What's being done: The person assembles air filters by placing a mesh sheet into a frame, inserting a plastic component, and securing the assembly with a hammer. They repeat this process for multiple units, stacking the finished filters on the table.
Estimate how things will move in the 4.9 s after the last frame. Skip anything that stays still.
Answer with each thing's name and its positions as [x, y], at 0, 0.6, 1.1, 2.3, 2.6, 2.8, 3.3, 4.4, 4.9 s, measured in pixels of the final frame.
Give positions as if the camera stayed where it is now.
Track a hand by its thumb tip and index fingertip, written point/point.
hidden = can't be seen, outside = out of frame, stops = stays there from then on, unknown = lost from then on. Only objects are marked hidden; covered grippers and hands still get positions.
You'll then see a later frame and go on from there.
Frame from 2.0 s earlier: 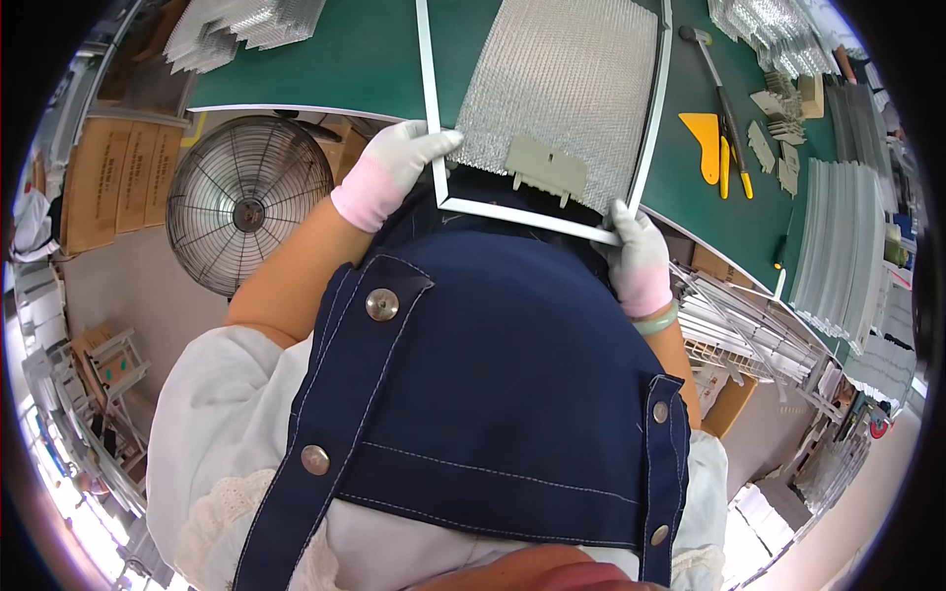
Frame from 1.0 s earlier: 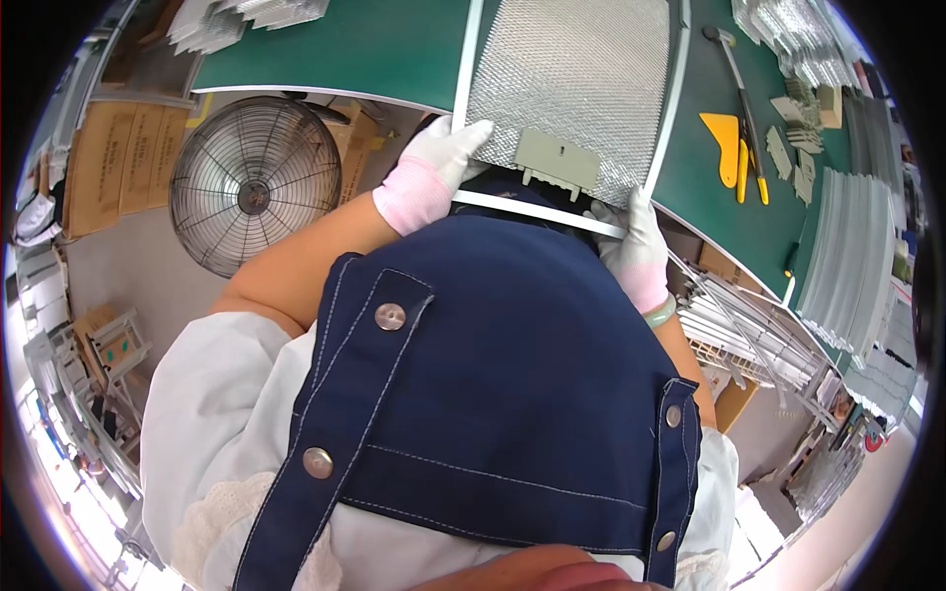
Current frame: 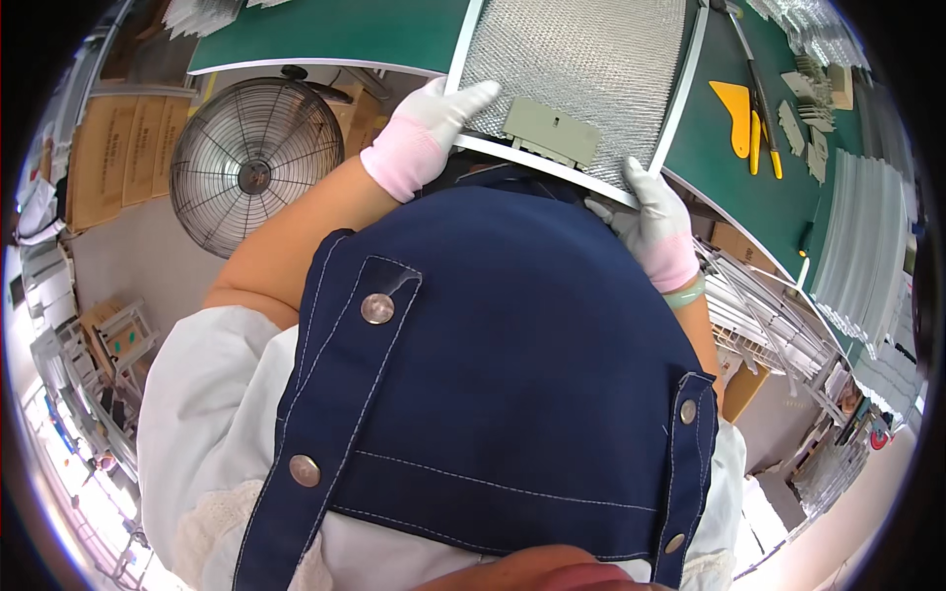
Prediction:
aluminum-framed mesh filter with plastic latch: [576, 62] [588, 66] [585, 66] [587, 72] [589, 73] [588, 74] [592, 77] [586, 49] outside
left hand: [487, 87]/[491, 85] [507, 119]/[513, 99] [499, 104]/[497, 117] [511, 123]/[525, 123] [509, 103]/[517, 108] [514, 110]/[522, 111] [517, 130]/[529, 136] [507, 9]/[505, 9] outside
right hand: [635, 158]/[617, 152] [650, 158]/[638, 146] [632, 169]/[620, 166] [628, 161]/[612, 159] [637, 164]/[620, 162] [623, 174]/[603, 175] [629, 168]/[607, 168] [639, 178]/[618, 144] [704, 172]/[697, 145]

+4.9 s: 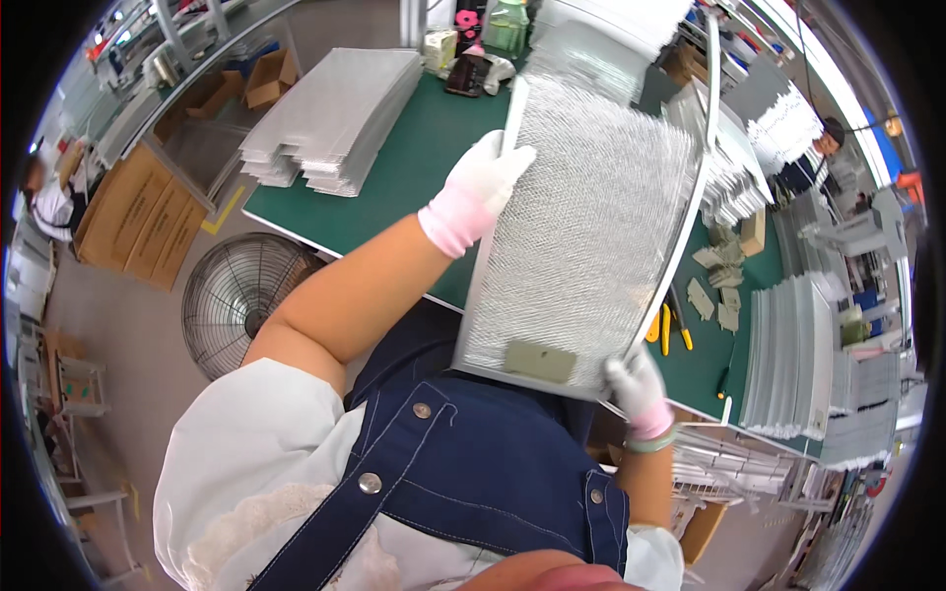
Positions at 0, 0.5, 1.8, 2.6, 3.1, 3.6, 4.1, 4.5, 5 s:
aluminum-framed mesh filter with plastic latch: [584, 229] [575, 337] [523, 355] [515, 345] [512, 339] [626, 200] [613, 388] [605, 378] [630, 230]
left hand: [527, 146]/[530, 141] [504, 365]/[517, 350] [547, 275]/[537, 264] [512, 258]/[497, 246] [470, 249]/[483, 233] [548, 230]/[526, 201] [516, 292]/[530, 282] [518, 290]/[528, 277] [631, 162]/[641, 136]
right hand: [610, 361]/[607, 342] [666, 342]/[670, 345] [586, 300]/[606, 310] [546, 276]/[569, 285] [550, 277]/[563, 280] [728, 236]/[716, 231] [600, 330]/[594, 304] [602, 322]/[601, 303] [597, 310]/[600, 288]

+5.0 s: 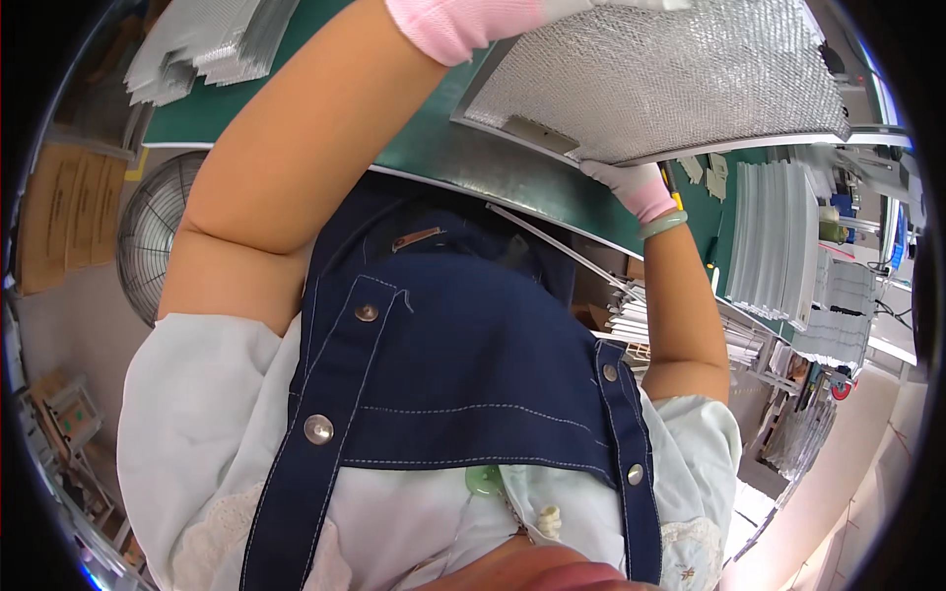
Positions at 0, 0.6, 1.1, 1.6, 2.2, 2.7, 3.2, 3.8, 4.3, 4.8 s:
aluminum-framed mesh filter with plastic latch: [636, 81] [637, 69] [612, 66] [580, 76] [539, 59] [482, 82] [471, 85] [468, 87] [489, 83] [480, 84]
yellow plastic scraper: [642, 163] [642, 163] [645, 157] [631, 196] [614, 163] [602, 148] [592, 146] [594, 147] [583, 146] [580, 142]
left hand: outside outside outside outside [439, 53]/[493, 2] [381, 116]/[357, 61] [362, 119]/[349, 75] [354, 103]/[344, 59] [388, 91]/[367, 53] [381, 100]/[358, 49]
right hand: [582, 168]/[584, 144] [653, 191]/[659, 187] [612, 188]/[637, 190] [614, 253]/[621, 240] [568, 198]/[593, 176] [552, 191]/[578, 153] [548, 189]/[572, 153] [557, 193]/[581, 157] [549, 192]/[575, 157] [556, 185]/[570, 159]

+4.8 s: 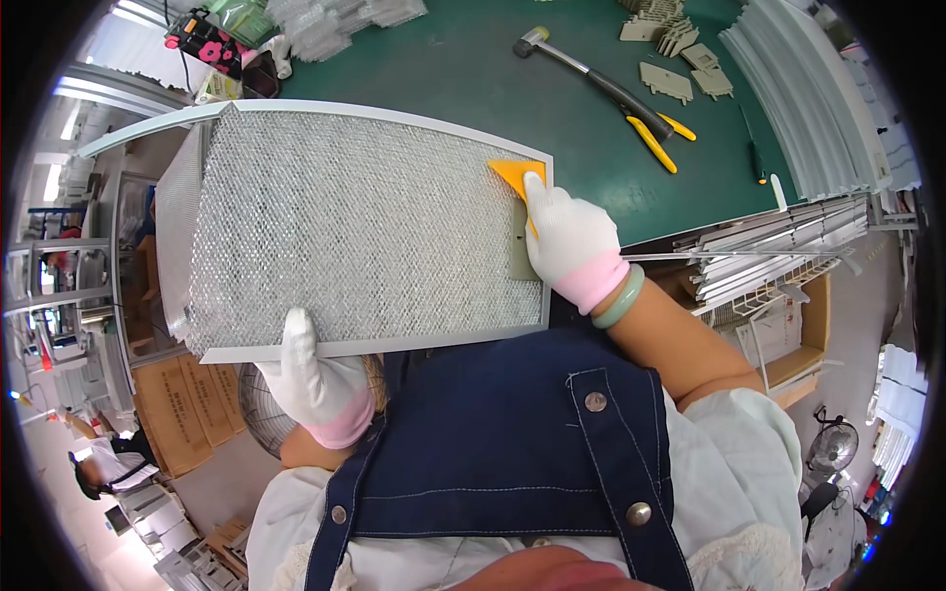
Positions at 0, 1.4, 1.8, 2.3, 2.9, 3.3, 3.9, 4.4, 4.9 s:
aluminum-framed mesh filter with plastic latch: [370, 229] [437, 106] [404, 98] [386, 81] [364, 74] [385, 164] [474, 185] [464, 218] [458, 223]
yellow plastic scraper: [517, 176] [589, 172] stops
left hand: [303, 320]/[264, 294] [296, 121]/[295, 76] [300, 99]/[310, 53] [300, 90]/[310, 55] [295, 88]/[307, 45] [288, 161]/[322, 105] [305, 86]/[231, 72] [478, 73]/[427, 54] [437, 84]/[410, 58]
right hand: [538, 222]/[536, 185] [527, 78]/[512, 48] outside unknown

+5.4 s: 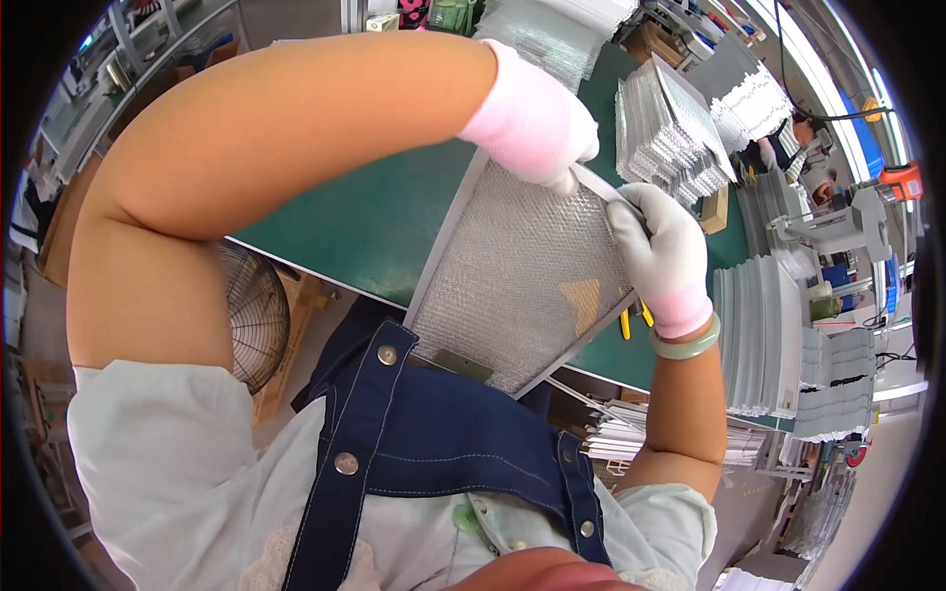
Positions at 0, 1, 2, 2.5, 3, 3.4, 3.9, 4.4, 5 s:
aluminum-framed mesh filter with plastic latch: [517, 266] [528, 274] [527, 271] [509, 281] [500, 306] [628, 292] [502, 152] [509, 166] [503, 172]
black-handled hammer: [626, 272] [626, 272] [626, 272] [626, 272] [626, 272] [626, 272] [626, 272] [613, 241] [669, 290]
left hand: [561, 190]/[542, 160] [562, 174]/[547, 132] [538, 187]/[542, 133] [532, 191]/[534, 134] [535, 203]/[528, 140] [649, 249]/[678, 175] [583, 310]/[568, 254] [570, 297]/[568, 259] [571, 305]/[569, 262]
right hand: [615, 208]/[619, 200] [628, 219]/[637, 233] [615, 210]/[627, 194] [564, 188]/[580, 182] [564, 201]/[578, 167] [754, 245]/[745, 216] [568, 293]/[570, 265] [621, 262]/[640, 264] [682, 346]/[693, 329]

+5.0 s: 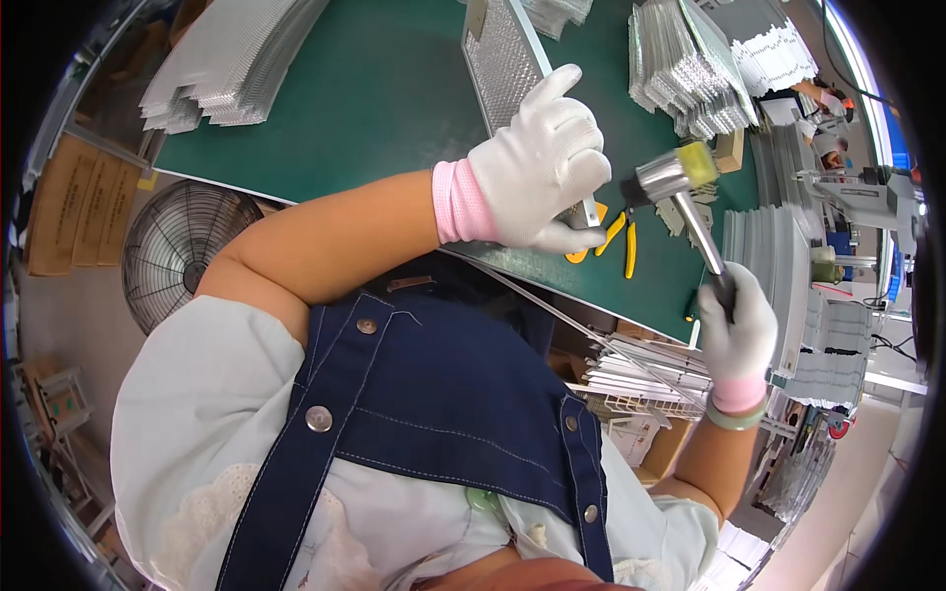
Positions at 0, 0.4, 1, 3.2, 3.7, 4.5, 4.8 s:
aluminum-framed mesh filter with plastic latch: [510, 74] [511, 83] [508, 81] [554, 94] stops
black-handled hammer: [695, 225] [838, 286] [811, 248] [610, 244] stops
gray power fastening tool: [862, 197] hidden hidden hidden hidden [770, 116] [771, 119]
left hand: [588, 231]/[589, 181] [592, 238]/[594, 177] [591, 236]/[593, 178] [659, 217]/[667, 176] stops
right hand: [704, 288]/[717, 271] [750, 311]/[766, 285] [748, 314]/[764, 287] unknown

